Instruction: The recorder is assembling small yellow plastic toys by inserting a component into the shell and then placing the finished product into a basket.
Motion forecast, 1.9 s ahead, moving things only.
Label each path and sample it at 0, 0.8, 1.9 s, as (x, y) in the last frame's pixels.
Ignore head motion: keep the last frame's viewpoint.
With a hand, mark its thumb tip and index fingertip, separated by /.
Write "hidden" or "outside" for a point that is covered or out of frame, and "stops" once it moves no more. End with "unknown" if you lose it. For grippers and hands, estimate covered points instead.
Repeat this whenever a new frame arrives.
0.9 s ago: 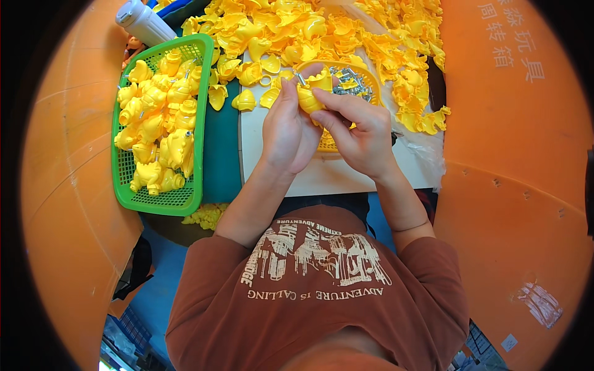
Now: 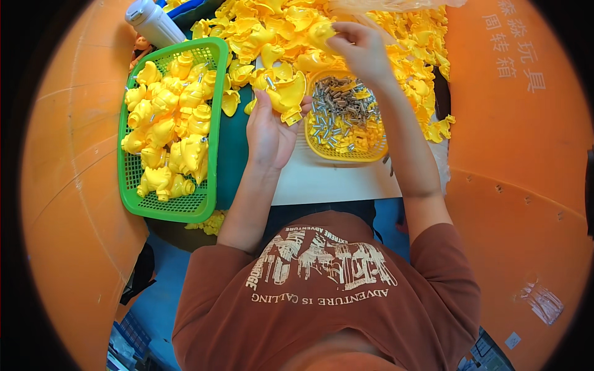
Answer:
yellow toy shell half with metal pin: (284, 94) (334, 115) (342, 129)
yellow toy shell cover half: (322, 35) (357, 102) (360, 129)
left hand: (257, 91)/(286, 80) (313, 91)/(341, 84) (323, 98)/(353, 98)
right hand: (327, 46)/(330, 35) (368, 109)/(371, 84) (356, 159)/(394, 135)

